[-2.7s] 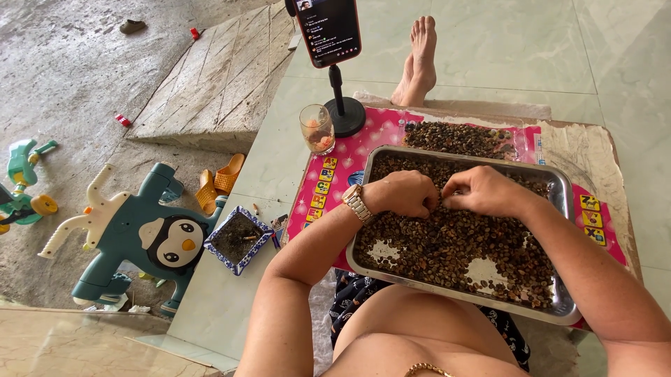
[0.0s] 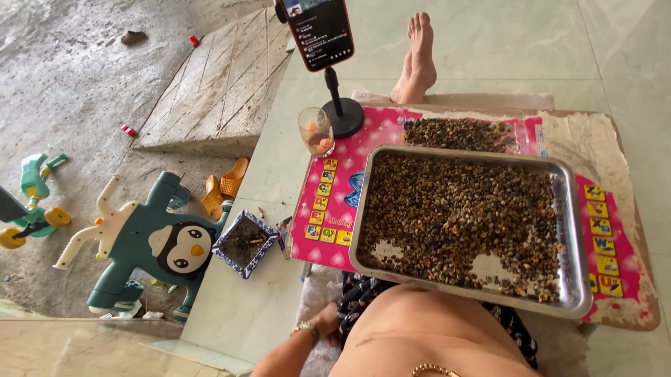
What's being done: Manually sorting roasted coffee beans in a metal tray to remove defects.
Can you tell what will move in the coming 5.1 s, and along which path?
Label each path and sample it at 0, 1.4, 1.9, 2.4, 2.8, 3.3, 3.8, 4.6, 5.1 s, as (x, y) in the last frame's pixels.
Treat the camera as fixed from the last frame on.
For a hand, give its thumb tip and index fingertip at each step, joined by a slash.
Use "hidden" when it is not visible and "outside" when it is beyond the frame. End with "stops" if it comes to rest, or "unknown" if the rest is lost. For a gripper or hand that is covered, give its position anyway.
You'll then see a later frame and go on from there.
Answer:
left hand: (352, 316)/(346, 335) (356, 343)/(357, 338) (439, 236)/(426, 231) (454, 199)/(453, 196) (441, 179)/(447, 180) (441, 205)/(428, 206) (447, 194)/(434, 199) (448, 189)/(440, 194) (444, 200)/(437, 201)

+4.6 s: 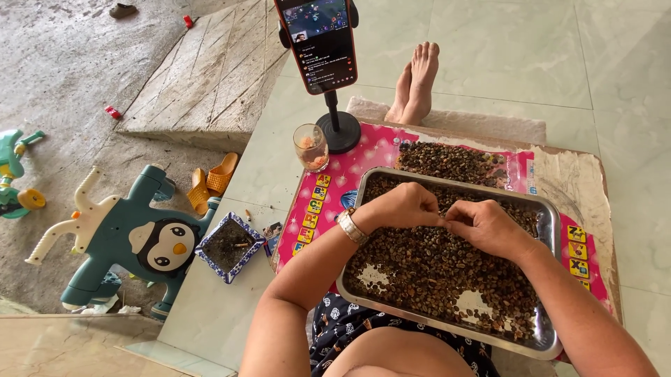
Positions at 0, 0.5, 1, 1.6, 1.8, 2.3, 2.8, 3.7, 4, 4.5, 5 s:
left hand: (440, 218)/(431, 221) (435, 226)/(429, 226) (441, 207)/(432, 219) (443, 220)/(435, 223) (438, 204)/(427, 206) (428, 229)/(422, 225) (437, 192)/(435, 205) (440, 205)/(434, 217) (431, 242)/(434, 231) (445, 209)/(433, 218) (427, 242)/(429, 231)
right hand: (446, 226)/(449, 226) (448, 229)/(451, 231) (444, 238)/(445, 222) (450, 228)/(447, 225) (445, 228)/(442, 212) (446, 226)/(446, 226) (454, 214)/(450, 215) (445, 233)/(449, 230) (456, 212)/(460, 222) (445, 243)/(446, 236) (444, 228)/(449, 234)

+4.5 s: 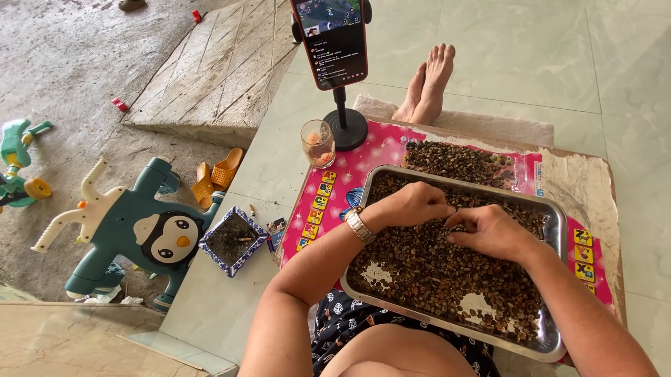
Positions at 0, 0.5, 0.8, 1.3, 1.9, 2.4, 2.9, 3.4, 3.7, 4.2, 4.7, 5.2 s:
left hand: (450, 208)/(438, 217) (430, 240)/(433, 230) (437, 233)/(428, 230) (448, 225)/(438, 230) (435, 229)/(424, 229) (446, 205)/(445, 215) (432, 235)/(424, 233) (443, 222)/(437, 227) (437, 211)/(440, 217) (435, 240)/(422, 236) (440, 216)/(435, 224) (443, 234)/(436, 234)
right hand: (449, 242)/(449, 235) (448, 227)/(453, 233) (459, 214)/(465, 229) (448, 230)/(452, 229) (452, 235)/(454, 239) (486, 206)/(477, 210) (451, 246)/(450, 239) (453, 229)/(456, 230) (479, 217)/(472, 220) (451, 249)/(451, 245) (465, 214)/(469, 235) (465, 201)/(468, 230)

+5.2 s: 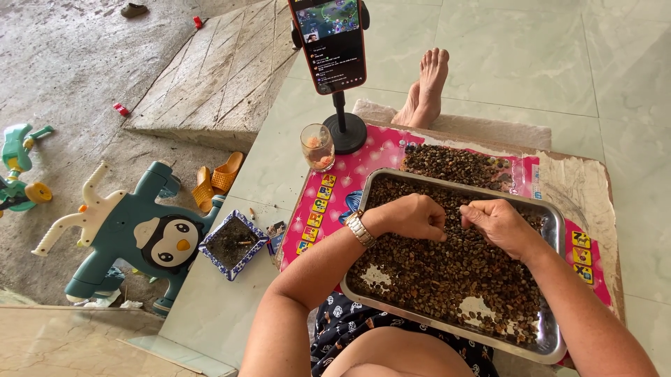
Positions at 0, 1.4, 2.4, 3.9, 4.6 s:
left hand: (443, 235)/(436, 236) (442, 245)/(426, 238) (436, 235)/(424, 232) (430, 236)/(422, 236) (444, 232)/(445, 232)
right hand: (464, 203)/(468, 232) (445, 232)/(452, 236) (452, 240)/(450, 244) (448, 246)/(448, 236) (478, 202)/(481, 213)

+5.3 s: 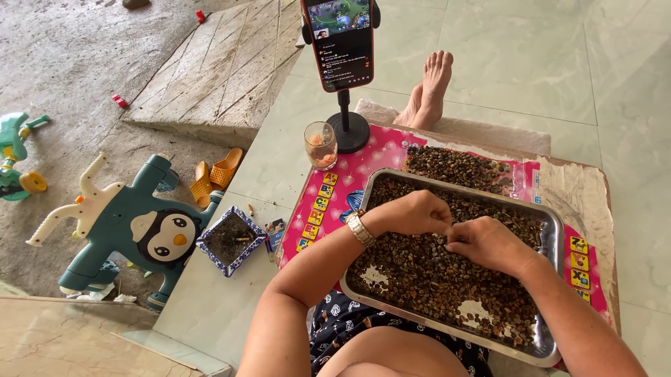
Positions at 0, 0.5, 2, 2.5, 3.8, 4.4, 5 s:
left hand: (450, 231)/(443, 231) (441, 222)/(437, 221) (448, 227)/(443, 229) (447, 232)/(434, 236) (446, 237)/(424, 235) (430, 249)/(420, 245) (428, 264)/(421, 258)
right hand: (451, 250)/(458, 250) (476, 206)/(477, 221) (474, 211)/(477, 221) (465, 218)/(461, 227) (448, 257)/(450, 255) (479, 208)/(482, 218) (470, 208)/(460, 222)

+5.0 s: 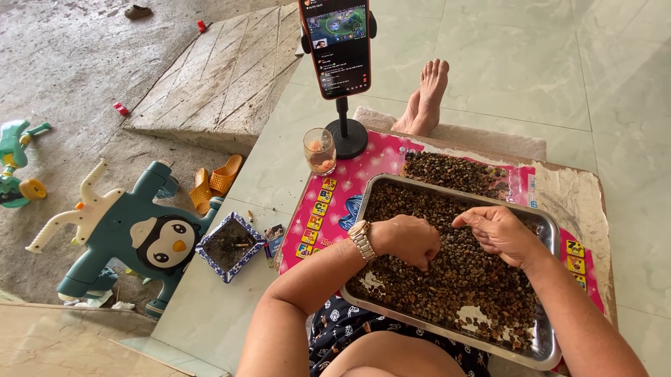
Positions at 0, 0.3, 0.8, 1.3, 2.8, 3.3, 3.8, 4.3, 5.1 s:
left hand: (425, 269)/(418, 263) (440, 238)/(431, 239) (439, 226)/(427, 228) (438, 216)/(431, 218) (583, 254)/(544, 236) (488, 215)/(489, 213) (443, 249)/(427, 222) (423, 243)/(408, 239) (432, 200)/(435, 204)
right hand: (467, 212)/(457, 227) (445, 255)/(442, 244) (448, 256)/(450, 257) (477, 226)/(469, 230) outside (390, 369)/(387, 359) (452, 261)/(451, 243) (452, 232)/(452, 229) (476, 225)/(470, 221)

